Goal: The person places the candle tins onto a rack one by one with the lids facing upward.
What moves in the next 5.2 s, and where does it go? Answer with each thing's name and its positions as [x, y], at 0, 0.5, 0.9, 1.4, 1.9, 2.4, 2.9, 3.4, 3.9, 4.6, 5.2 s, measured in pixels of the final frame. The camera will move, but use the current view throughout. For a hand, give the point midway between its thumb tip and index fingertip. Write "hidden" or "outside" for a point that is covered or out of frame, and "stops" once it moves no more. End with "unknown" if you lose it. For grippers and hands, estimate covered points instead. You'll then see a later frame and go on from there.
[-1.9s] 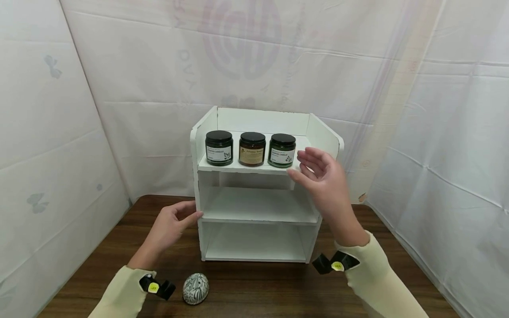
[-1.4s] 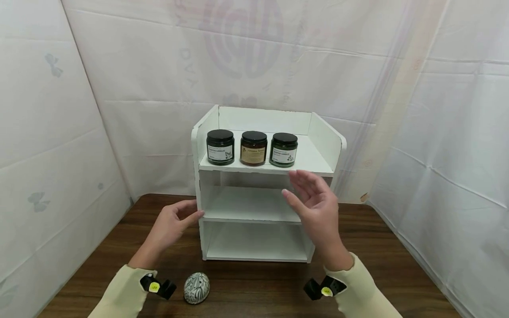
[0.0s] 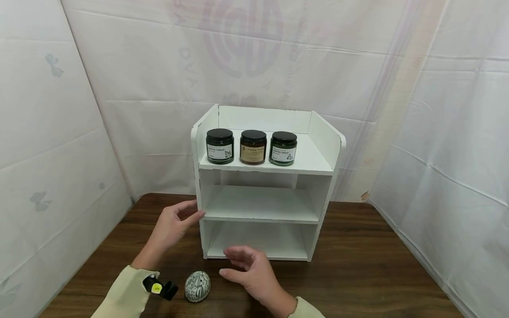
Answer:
right hand: [216, 260] [201, 278] [195, 280] [186, 283] stops

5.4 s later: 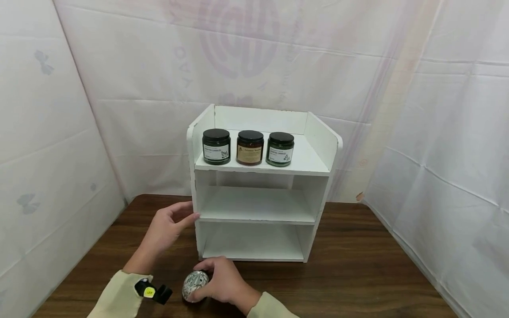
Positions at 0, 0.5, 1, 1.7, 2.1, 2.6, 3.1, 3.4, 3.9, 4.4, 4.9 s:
round leaf-patterned candle tin: [195, 286] [195, 286] [198, 282] [198, 278] [198, 277] [199, 276] [200, 274] [201, 272] [203, 269] stops
right hand: [183, 287] [185, 286] [188, 280] [190, 275] [190, 273] [191, 272] [192, 271] [195, 271] [196, 266] stops

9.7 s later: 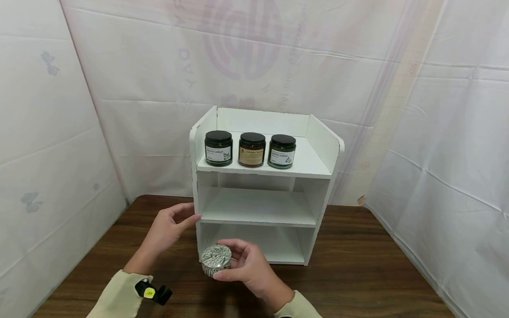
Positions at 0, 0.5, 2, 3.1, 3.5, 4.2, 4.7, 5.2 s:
round leaf-patterned candle tin: [216, 261] [219, 255] [234, 232] [251, 211] [258, 203] [271, 194] [281, 186] [295, 176]
right hand: [207, 260] [211, 255] [226, 230] [243, 209] [251, 200] [265, 193] [277, 185] [291, 176]

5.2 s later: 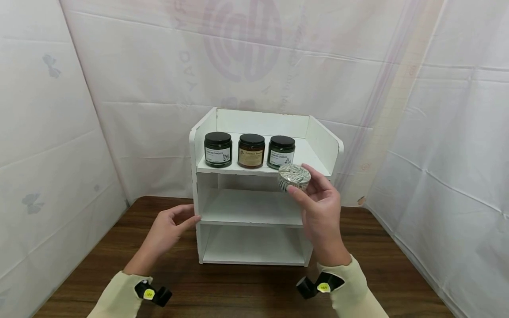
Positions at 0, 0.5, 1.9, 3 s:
round leaf-patterned candle tin: [294, 178] [304, 169] [306, 163] [307, 161]
right hand: [290, 177] [299, 167] [298, 161] [300, 157]

